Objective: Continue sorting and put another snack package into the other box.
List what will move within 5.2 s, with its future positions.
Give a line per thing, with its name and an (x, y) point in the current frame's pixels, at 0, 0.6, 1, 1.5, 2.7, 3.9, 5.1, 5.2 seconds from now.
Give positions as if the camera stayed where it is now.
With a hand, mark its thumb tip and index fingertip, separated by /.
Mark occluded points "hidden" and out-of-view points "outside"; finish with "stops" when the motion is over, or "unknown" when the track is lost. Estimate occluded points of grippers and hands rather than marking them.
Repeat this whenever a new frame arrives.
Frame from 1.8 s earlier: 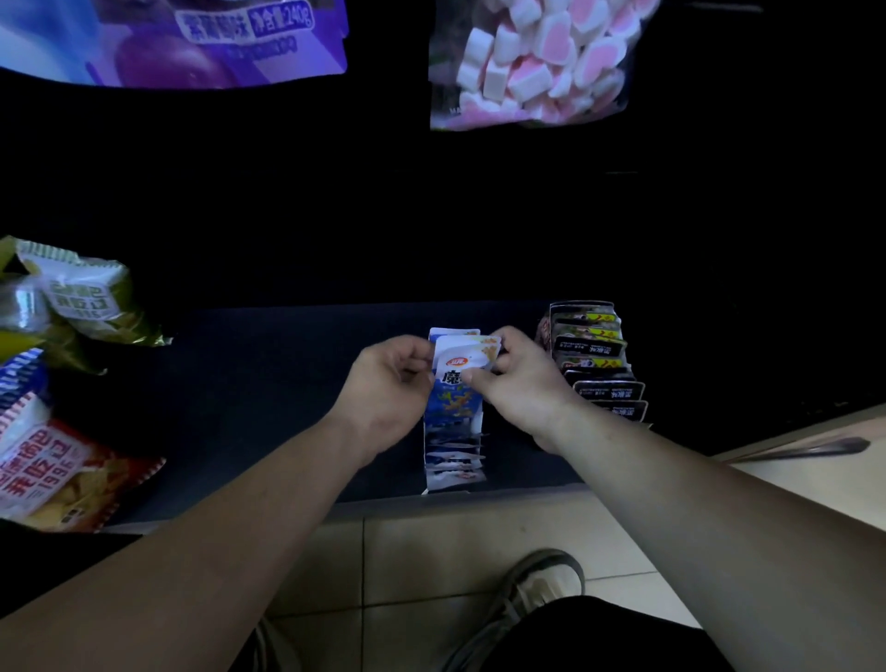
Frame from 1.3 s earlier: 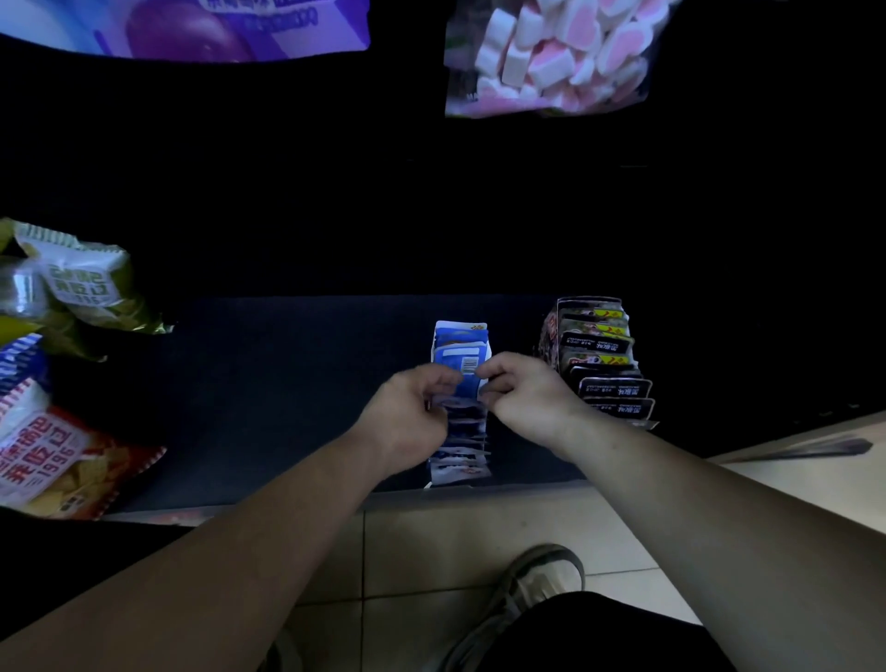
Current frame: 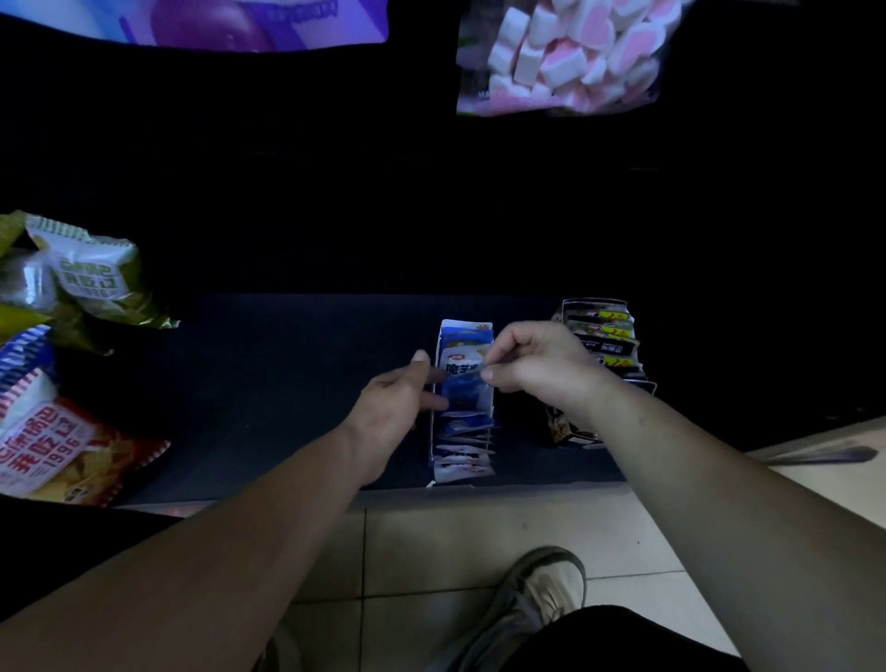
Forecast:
blue and white snack packet: (464, 376) (469, 345) (471, 372) (466, 371) hidden hidden hidden hidden
left hand: (428, 359)/(448, 373) (445, 366)/(434, 352) (430, 382)/(436, 360) (430, 414)/(454, 391) (433, 414)/(453, 399) (446, 409)/(455, 395) (438, 415)/(457, 389) (438, 413)/(456, 388)
right hand: (485, 376)/(487, 369) (477, 318)/(482, 301) (499, 359)/(492, 351) (486, 364)/(477, 342) (464, 363)/(459, 359) (487, 343)/(471, 348) (488, 326)/(475, 326) (493, 318)/(478, 318)

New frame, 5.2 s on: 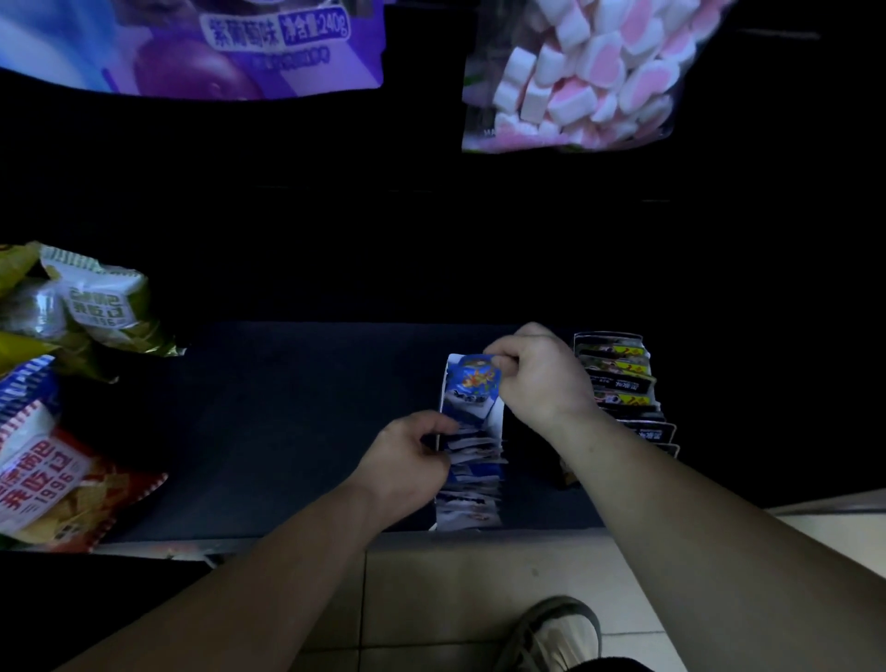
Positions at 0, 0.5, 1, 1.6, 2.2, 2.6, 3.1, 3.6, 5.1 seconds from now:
blue and white snack packet: (473, 385) (480, 367) (472, 369) (417, 378) (475, 393) (467, 396) hidden hidden hidden
left hand: (441, 454)/(461, 428) (449, 390)/(443, 372) (435, 363)/(461, 299) (390, 353)/(391, 308) (456, 414)/(473, 390) (427, 430)/(448, 427) (452, 448)/(473, 410) (439, 443)/(458, 415) (435, 378)/(440, 334)
right hand: (501, 354)/(485, 353) (542, 355)/(544, 342) (512, 385)/(497, 348) (481, 391)/(496, 389) (516, 381)/(520, 383) (480, 377)/(475, 380) (492, 395)/(487, 398) (496, 354)/(492, 369) (515, 379)/(505, 373)

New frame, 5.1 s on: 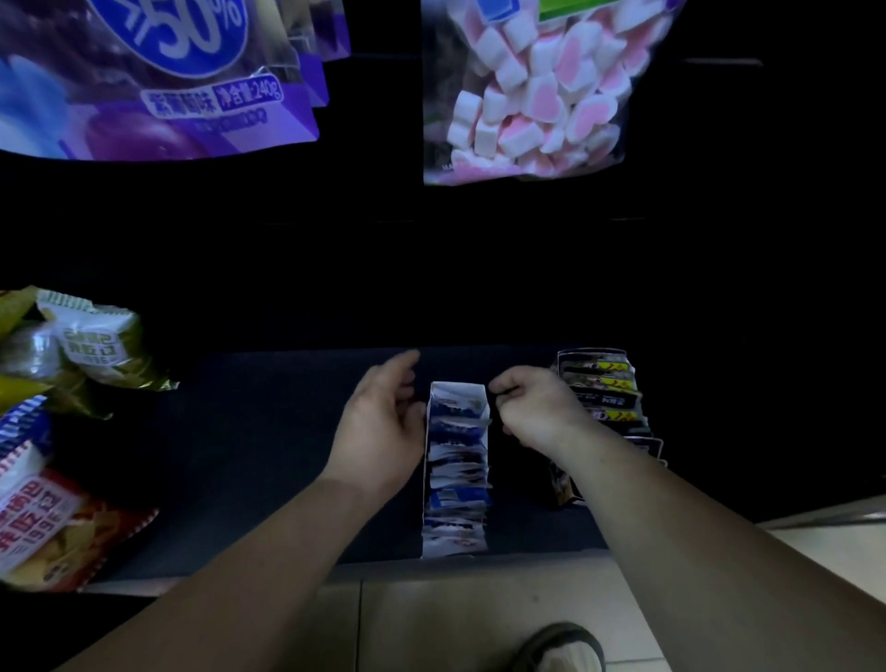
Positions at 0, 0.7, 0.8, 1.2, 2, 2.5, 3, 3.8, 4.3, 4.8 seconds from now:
box of blue snack packets: (457, 470) (457, 470) (457, 470) (457, 470) (454, 456) (456, 454) (450, 454) (450, 443) (440, 428) (448, 430)
box of dark brown snack packets: (608, 405) (608, 405) (608, 405) (608, 405) (608, 405) (608, 405) (608, 405) (608, 405) (608, 405) (602, 448)
left hand: (415, 403)/(418, 359) (416, 457)/(433, 437) (417, 456)/(434, 437) (423, 467)/(427, 456) (441, 468)/(403, 439) (438, 499)/(428, 479) (447, 507)/(437, 444) (439, 515)/(426, 437) (425, 505)/(429, 435) (499, 543)/(490, 473)
right hand: (497, 400)/(485, 395) (457, 424)/(487, 417) (461, 401)/(491, 409) (495, 415)/(476, 375) (453, 496)/(493, 452) (453, 449)/(480, 475) (457, 449)/(483, 447) (462, 513)/(456, 417) (479, 474)/(465, 388) (546, 552)/(554, 494)

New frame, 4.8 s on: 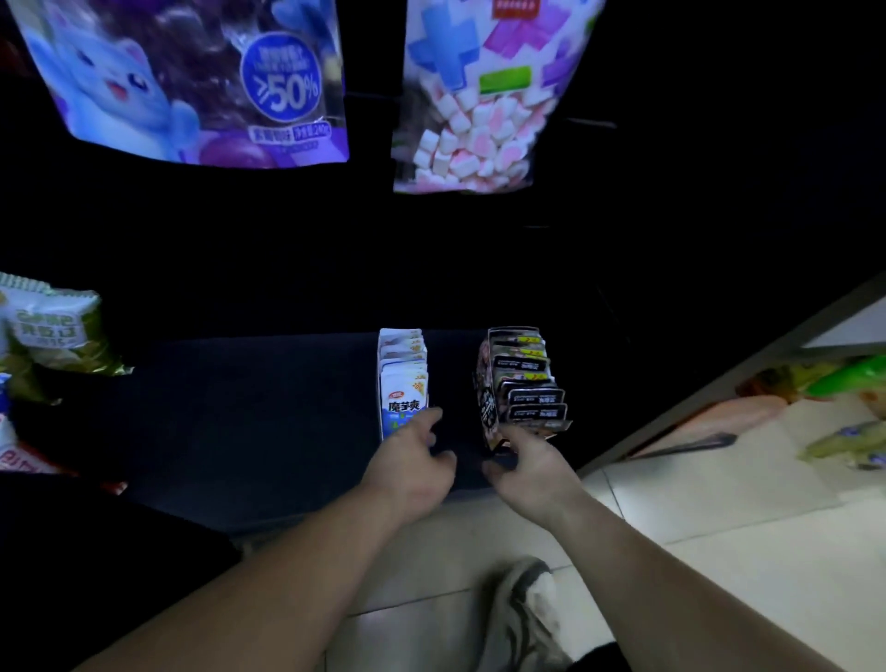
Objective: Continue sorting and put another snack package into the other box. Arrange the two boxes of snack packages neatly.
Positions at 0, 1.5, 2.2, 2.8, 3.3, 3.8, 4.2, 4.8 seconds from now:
box of dark brown snack packets: (522, 388) (485, 370) stops
bunch of dark brown snack packets: hidden (479, 445) (486, 450) (483, 424) (488, 438) (475, 447) (495, 444) (485, 466)
left hand: (453, 456)/(443, 412) (422, 485)/(411, 447) (455, 465)/(464, 456) (447, 403)/(464, 383) (434, 435)/(423, 384) (471, 419)/(458, 368) (481, 423)/(487, 386) (476, 425)/(466, 387)
right hand: (485, 464)/(489, 427) (437, 477)/(427, 462) (505, 454)/(508, 449) (498, 446)/(498, 426) (511, 404)/(514, 404) (511, 431)/(513, 399) (518, 411)/(531, 371) (511, 434)/(503, 386)

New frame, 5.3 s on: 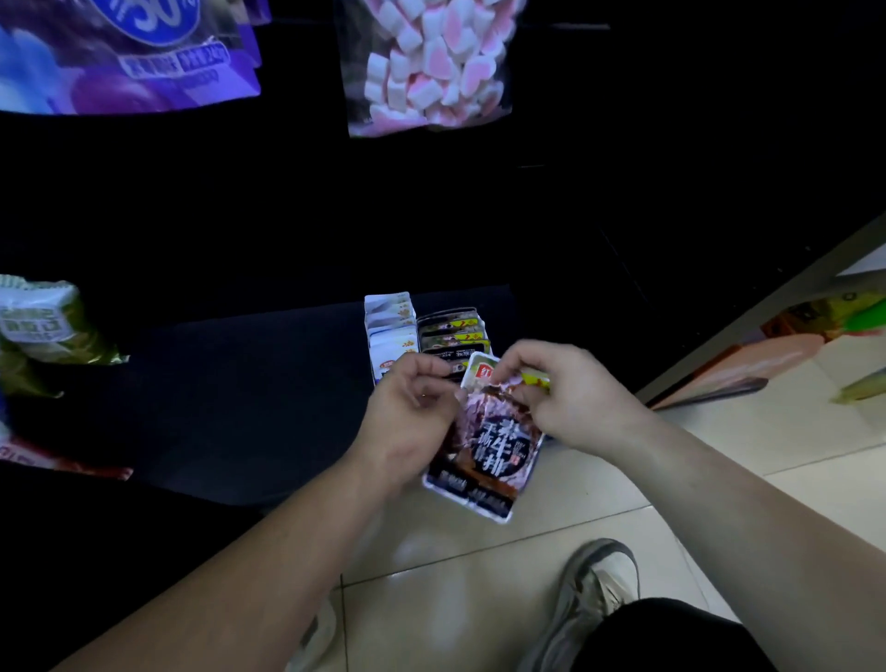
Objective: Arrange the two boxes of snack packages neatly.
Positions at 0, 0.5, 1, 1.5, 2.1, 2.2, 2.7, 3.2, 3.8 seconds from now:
bunch of dark brown snack packets: (490, 438) (472, 386) (501, 370) (494, 409) (475, 385) (478, 384) (480, 402) hidden hidden
left hand: (458, 395)/(447, 379) (429, 433)/(438, 413) (438, 448)/(457, 435) (457, 460)/(463, 409) (454, 451)/(457, 423) (451, 461)/(453, 414) (448, 481)/(456, 434) (451, 436)/(455, 428) (453, 442)/(461, 433)
right hand: (517, 394)/(499, 386) (501, 361)/(501, 339) (532, 347)/(536, 321) (513, 371)/(514, 349) (497, 357)/(501, 342) (496, 358)/(503, 342) (499, 387)/(512, 368) (499, 405)/(505, 389) (488, 400)/(491, 384)

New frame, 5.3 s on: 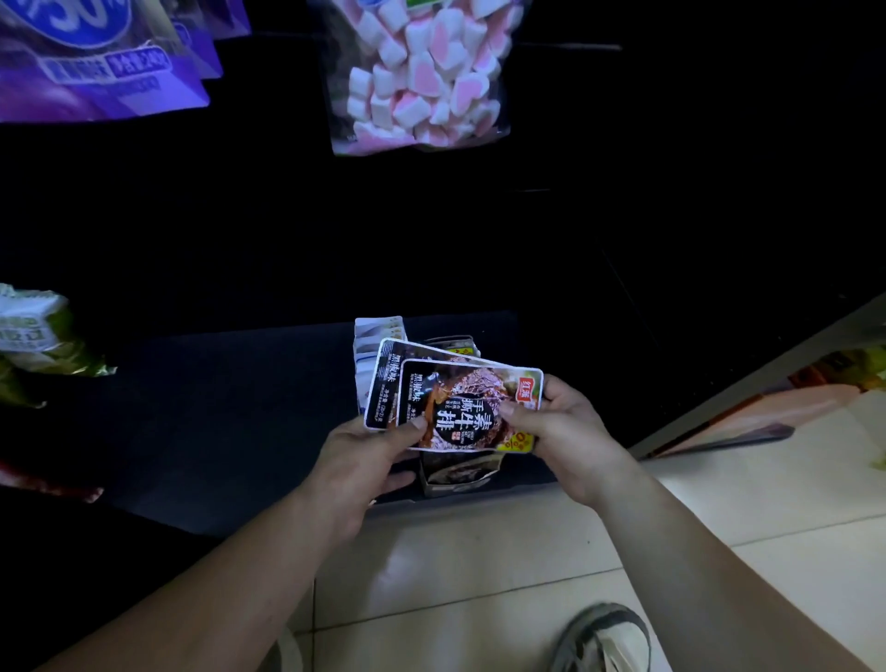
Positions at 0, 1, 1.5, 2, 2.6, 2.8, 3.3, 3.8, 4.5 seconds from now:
bunch of dark brown snack packets: (458, 402) (460, 437) (466, 419) (457, 424) (457, 437) (457, 437) hidden hidden hidden
left hand: (426, 431)/(421, 422) (439, 449)/(441, 422) (428, 424)/(428, 421) (413, 431)/(428, 426) (439, 454)/(454, 448) (439, 449)/(449, 454) (432, 461)/(437, 459) (439, 481)/(449, 460) (427, 421)/(442, 437)
right hand: (498, 410)/(502, 390) (476, 436)/(462, 414) (483, 421)/(495, 381) (488, 403)/(486, 369) (488, 445)/(477, 404) (495, 435)/(481, 404) (486, 434)/(478, 441) (473, 418)/(472, 403) (475, 435)/(479, 436)

